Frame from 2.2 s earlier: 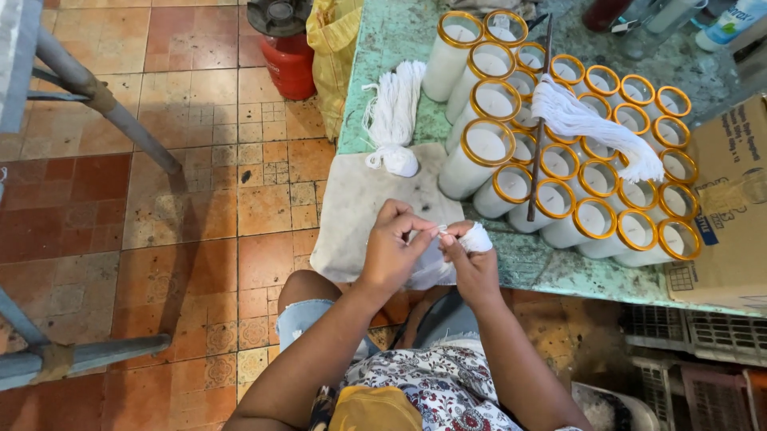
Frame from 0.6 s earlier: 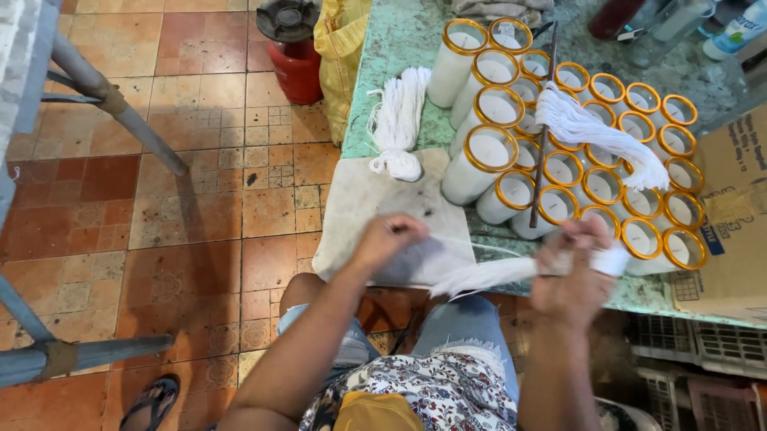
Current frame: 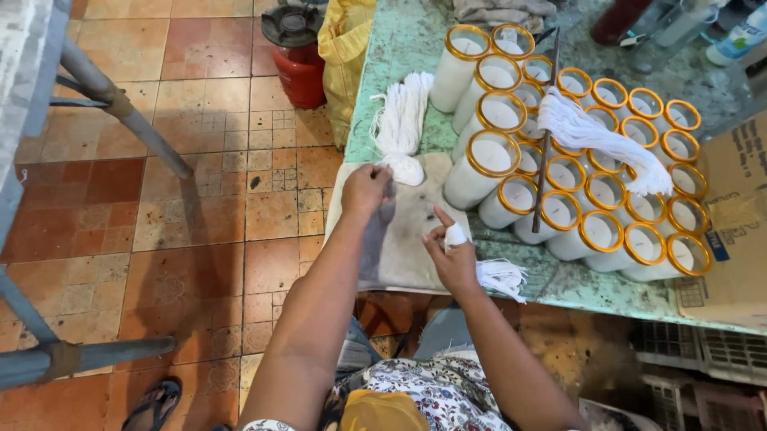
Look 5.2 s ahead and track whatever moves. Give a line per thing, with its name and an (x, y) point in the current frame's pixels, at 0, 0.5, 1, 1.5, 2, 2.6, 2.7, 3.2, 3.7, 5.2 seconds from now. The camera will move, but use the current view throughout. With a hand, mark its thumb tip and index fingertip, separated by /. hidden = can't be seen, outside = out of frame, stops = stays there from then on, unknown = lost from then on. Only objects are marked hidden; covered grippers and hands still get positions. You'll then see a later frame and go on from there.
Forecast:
bundle of white wick strings: (467, 251) (466, 251) (464, 250) (465, 251) (458, 239) (443, 243) (451, 247) (502, 279) (503, 277) (469, 247)
single white wick string: hidden hidden hidden hidden (386, 179) (406, 204) (411, 212) (426, 230) (429, 232) (421, 239)
left hand: (390, 174)/(388, 177) (386, 171)/(386, 177) (388, 171)/(387, 179) (391, 171)/(387, 176) (392, 192)/(394, 191) (400, 195)/(398, 189) (417, 205)/(420, 204) (370, 231)/(370, 229) (378, 242)/(377, 240) (432, 242)/(428, 244)
right hand: (426, 237)/(439, 208) (424, 241)/(433, 212) (422, 242)/(429, 213) (423, 242)/(430, 213) (421, 228)/(421, 199) (396, 236)/(395, 230) (404, 239)/(404, 234) (515, 251)/(512, 248) (520, 248)/(516, 246) (435, 241)/(435, 247)

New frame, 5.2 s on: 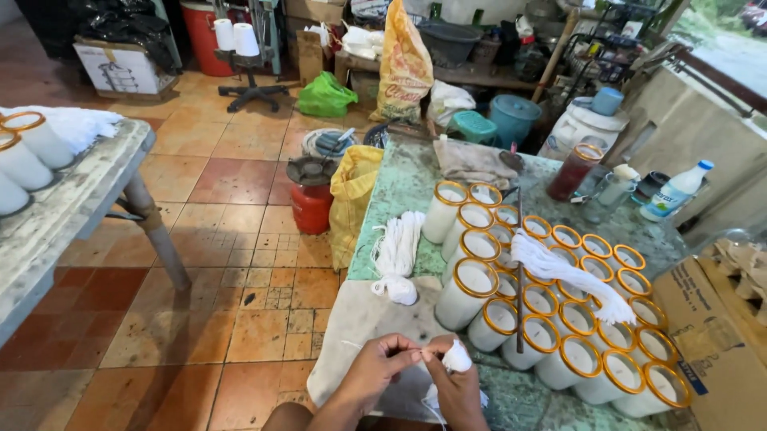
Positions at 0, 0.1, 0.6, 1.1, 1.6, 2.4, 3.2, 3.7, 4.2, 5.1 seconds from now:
bundle of white wick strings: (457, 359) (460, 359) (428, 370) (449, 358) (457, 364) (438, 373) (579, 390) (456, 374) (458, 372) (471, 378)
single white wick string: hidden hidden hidden hidden hidden hidden hidden hidden (318, 267) (417, 360)
left hand: (423, 352)/(419, 354) (423, 351)/(419, 352) (414, 342)/(411, 344) (427, 353)/(426, 355) (425, 351)/(420, 353) (423, 350)/(423, 342) (388, 303)/(392, 308) (401, 305)/(394, 302) (279, 264)/(278, 269) (410, 342)/(414, 340)
right hand: (425, 352)/(426, 357) (432, 355)/(432, 352) (415, 352)/(416, 351) (430, 351)/(427, 355) (430, 351)/(430, 358) (462, 335)/(450, 343) (597, 369)/(611, 339) (420, 351)/(440, 322) (424, 351)/(438, 325) (441, 358)/(442, 359)

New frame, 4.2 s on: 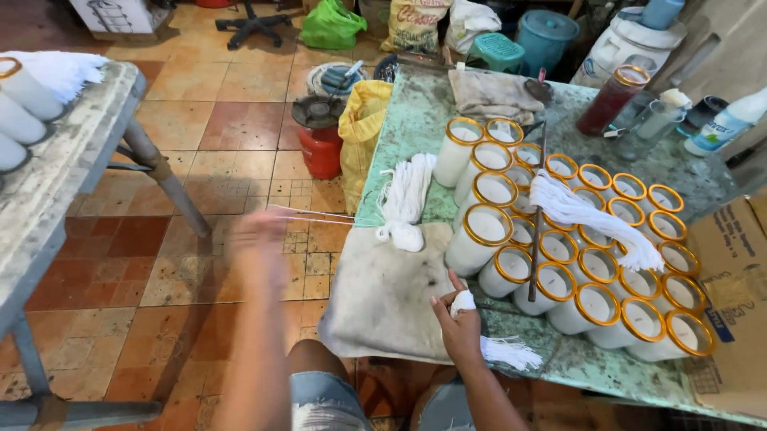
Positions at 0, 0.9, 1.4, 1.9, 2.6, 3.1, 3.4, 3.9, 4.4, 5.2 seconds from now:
bundle of white wick strings: (470, 318) (484, 323) (477, 340) (474, 341) (474, 342) (506, 320) (460, 322) (455, 323) (463, 318) (474, 323)
single white wick string: (321, 217) (429, 307) (421, 291) (426, 287) (424, 284) (409, 294) (381, 303) (360, 311) (432, 299) (438, 305)
left hand: (280, 215)/(278, 220) (421, 291)/(425, 288) (359, 267)/(362, 263) (371, 275)/(374, 276) (371, 278)/(368, 278) (322, 283)/(334, 280) (439, 304)/(443, 285) (431, 314)/(435, 313) (426, 299)/(428, 294) (436, 309)/(435, 306)
right hand: (435, 299)/(451, 273) (454, 304)/(454, 305) (499, 292)/(494, 284) (501, 295)/(496, 283) (496, 296)/(492, 287) (478, 302)/(480, 303) (437, 305)/(444, 304) (426, 318)/(424, 327) (438, 308)/(436, 310) (443, 305)/(445, 305)

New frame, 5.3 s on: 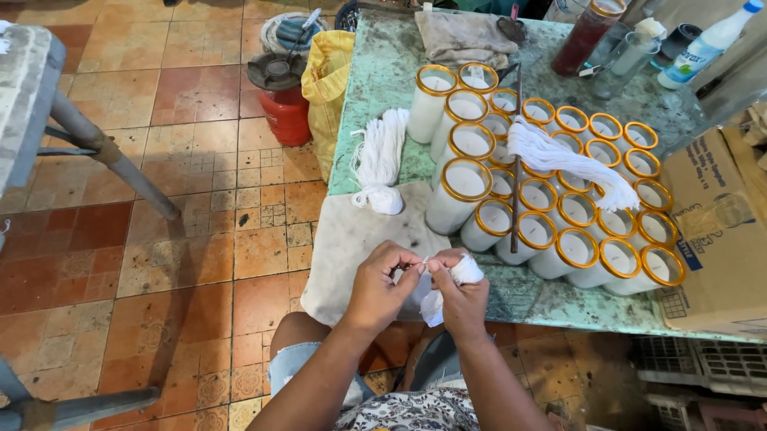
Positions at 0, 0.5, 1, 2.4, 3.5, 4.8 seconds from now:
bundle of white wick strings: (461, 274) (443, 282) (564, 292) (462, 276) (466, 292) (455, 276)
single white wick string: (424, 262) (436, 264) (478, 269) hidden hidden hidden
single white wick string: hidden hidden hidden (261, 244) (398, 260) (375, 259)
left hand: (421, 266)/(421, 264) (424, 266)/(425, 261) (381, 239)/(387, 239) (228, 191)/(229, 190) (331, 269)/(334, 262) (434, 264)/(438, 240)
right hand: (434, 260)/(432, 262) (462, 255)/(455, 268) (568, 267)/(577, 257) (421, 264)/(428, 239) (476, 258)/(471, 259) (426, 267)/(439, 272)

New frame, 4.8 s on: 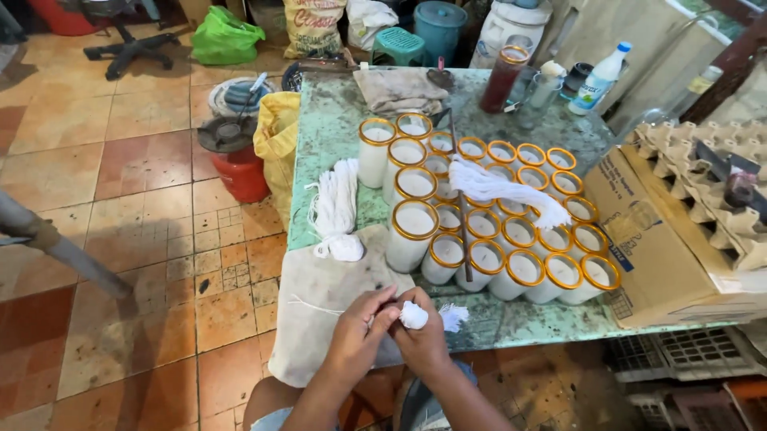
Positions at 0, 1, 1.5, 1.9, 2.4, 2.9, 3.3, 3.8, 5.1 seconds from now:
bundle of white wick strings: (417, 316) (408, 315) (412, 303) (416, 305) (389, 329) (455, 299) (413, 311) (412, 311) (410, 321)
single white wick string: (336, 312) (383, 308) (386, 304) (380, 301) (376, 312) hidden hidden hidden hidden
left hand: (393, 309)/(395, 283) (374, 305)/(373, 305) (381, 307)/(380, 307) (381, 305)/(378, 305) (376, 302)/(377, 297) (318, 257)/(318, 261) (324, 261)/(323, 265) (324, 262)/(320, 265) (279, 271)/(275, 268)
right hand: (387, 312)/(401, 315) (386, 314)/(389, 311) (390, 301)/(386, 304) (386, 300)/(386, 306) (361, 369)/(366, 356) (427, 284)/(438, 263) (385, 302)/(389, 279) (381, 303)/(383, 281) (431, 286)/(426, 279)

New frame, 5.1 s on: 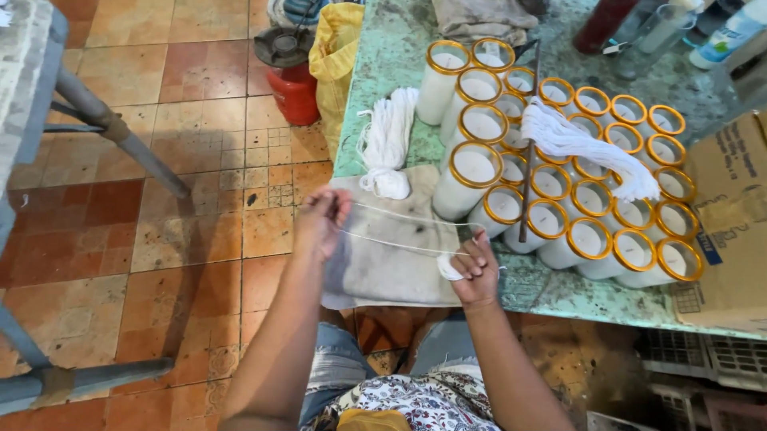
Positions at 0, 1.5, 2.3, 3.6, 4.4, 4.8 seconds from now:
bundle of white wick strings: (453, 266) (455, 263) (462, 258) (452, 240) (437, 252) (440, 251)
single white wick string: (401, 230) (381, 222) (360, 252) (419, 230) (424, 234) (357, 247)
left hand: (330, 193)/(326, 189) (303, 210)/(306, 214) (440, 249)/(439, 241) (425, 230)/(423, 228) (419, 233)/(421, 230) (423, 232)/(427, 230)
right hand: (482, 235)/(479, 226) (461, 240)/(464, 236) (436, 244)/(436, 244) (426, 230)/(426, 229) (445, 228)/(434, 229) (415, 253)/(423, 254)

